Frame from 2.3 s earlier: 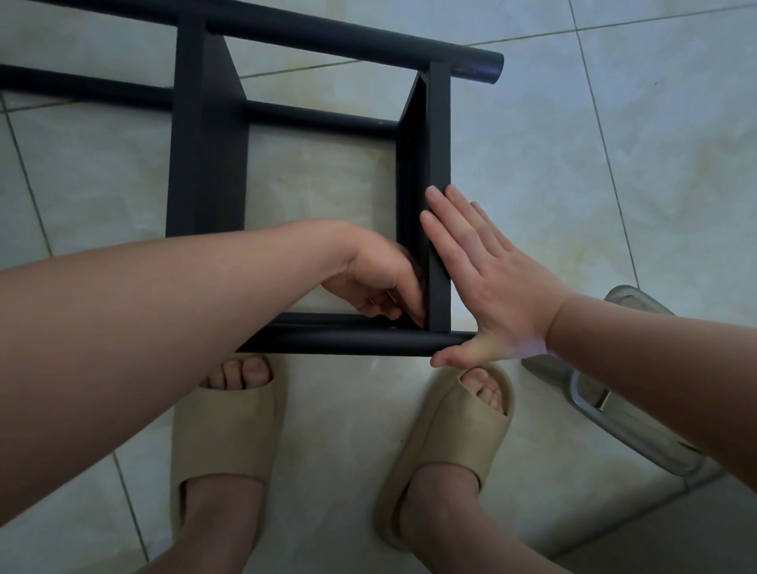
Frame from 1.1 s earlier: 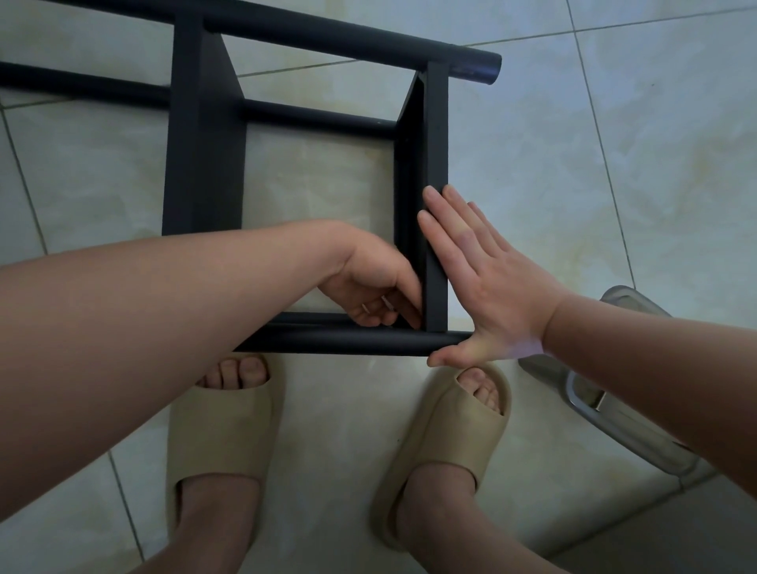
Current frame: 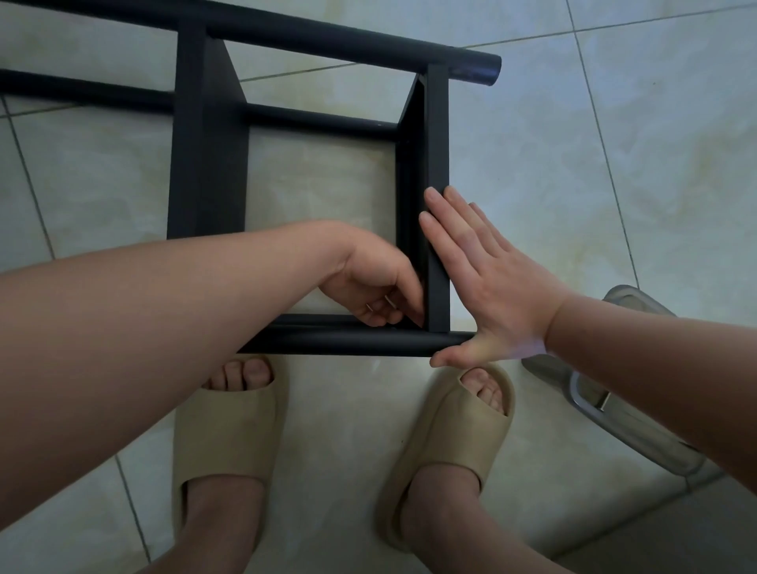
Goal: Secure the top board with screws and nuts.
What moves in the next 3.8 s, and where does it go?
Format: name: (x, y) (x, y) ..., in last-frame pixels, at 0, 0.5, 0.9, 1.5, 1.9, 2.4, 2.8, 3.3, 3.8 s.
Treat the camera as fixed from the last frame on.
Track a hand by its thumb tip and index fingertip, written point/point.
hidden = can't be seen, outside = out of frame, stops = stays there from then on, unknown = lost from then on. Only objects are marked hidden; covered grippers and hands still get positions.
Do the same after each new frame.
left hand: (416, 318)/(427, 320) (415, 320)/(427, 314) (419, 322)/(426, 322) (420, 322)/(426, 322) (421, 317)/(426, 323) (418, 322)/(427, 319) (420, 318)/(426, 325) (417, 323)/(425, 320) (362, 338)/(325, 354)

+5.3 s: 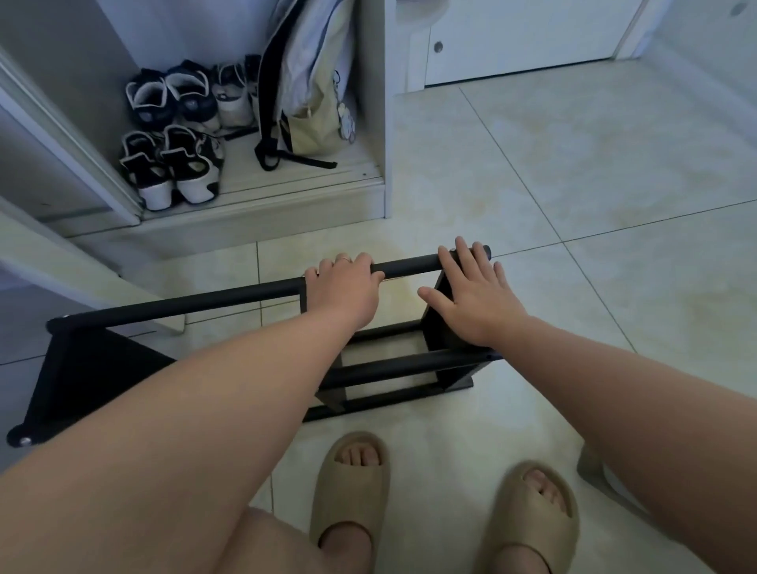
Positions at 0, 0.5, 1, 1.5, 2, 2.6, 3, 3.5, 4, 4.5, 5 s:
translucent gray plastic box: (621, 485) (621, 485) (621, 485) (621, 485) (687, 479) (674, 486) stops
silver screw: hidden hidden hidden hidden hidden (683, 393) (576, 374) (512, 365) (497, 364) (497, 364) (491, 365)
left hand: (376, 267)/(366, 271) (431, 316)/(409, 278) (658, 416)/(635, 357) (623, 464)/(590, 429) (621, 457)/(613, 448) (574, 424)/(554, 415) (478, 367)/(469, 375) (467, 321)/(445, 347) (491, 330)/(475, 351) stops
right hand: (422, 286)/(442, 245) (489, 318)/(505, 263) (704, 449)/(728, 390) (676, 480)/(676, 472) (675, 476)/(666, 465) (691, 396)/(691, 392) (575, 366)/(588, 373) (533, 365)/(533, 367) (515, 372)/(517, 369) (514, 370)/(514, 372) (505, 372)/(502, 376)

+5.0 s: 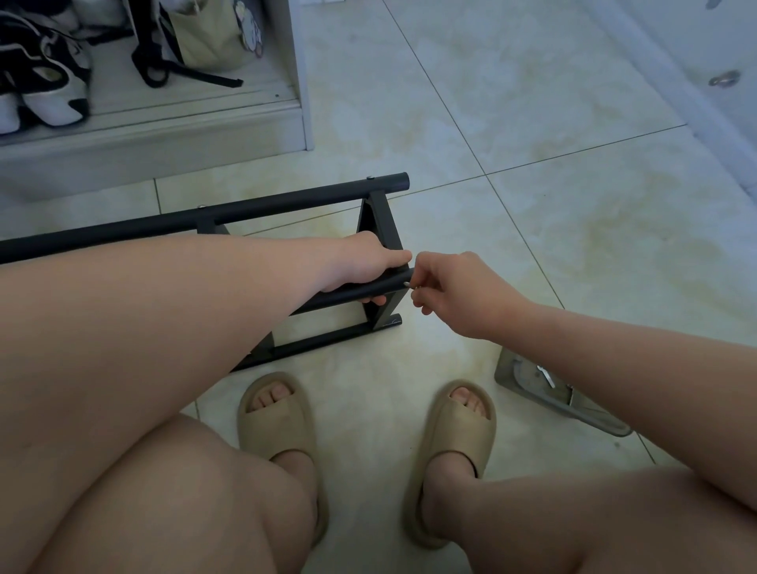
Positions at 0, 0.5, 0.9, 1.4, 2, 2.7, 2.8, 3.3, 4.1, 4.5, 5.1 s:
translucent gray plastic box: (564, 385) (564, 385) (564, 385) (564, 385) (564, 385) (572, 370) (569, 370) (560, 369) stops
small metal nut: hidden hidden hidden hidden hidden hidden hidden hidden hidden (562, 250) (346, 205)
left hand: (410, 255)/(392, 279) (399, 256)/(391, 281) (397, 255)/(390, 284) (389, 251)/(383, 270) (541, 311)/(538, 290) (524, 359)/(515, 351) (519, 355)/(514, 349) (512, 351)/(503, 342) (504, 345)/(495, 343) (492, 275)/(492, 286) (340, 210)/(370, 230)
right hand: (422, 290)/(418, 293) (417, 291)/(415, 292) (406, 286)/(418, 275) (424, 273)/(425, 267) (569, 357)/(578, 300) (565, 379)/(558, 356) (574, 382)/(566, 367) (574, 378)/(567, 370) (551, 361)/(558, 358) (566, 259)/(565, 249) (396, 216)/(381, 209)

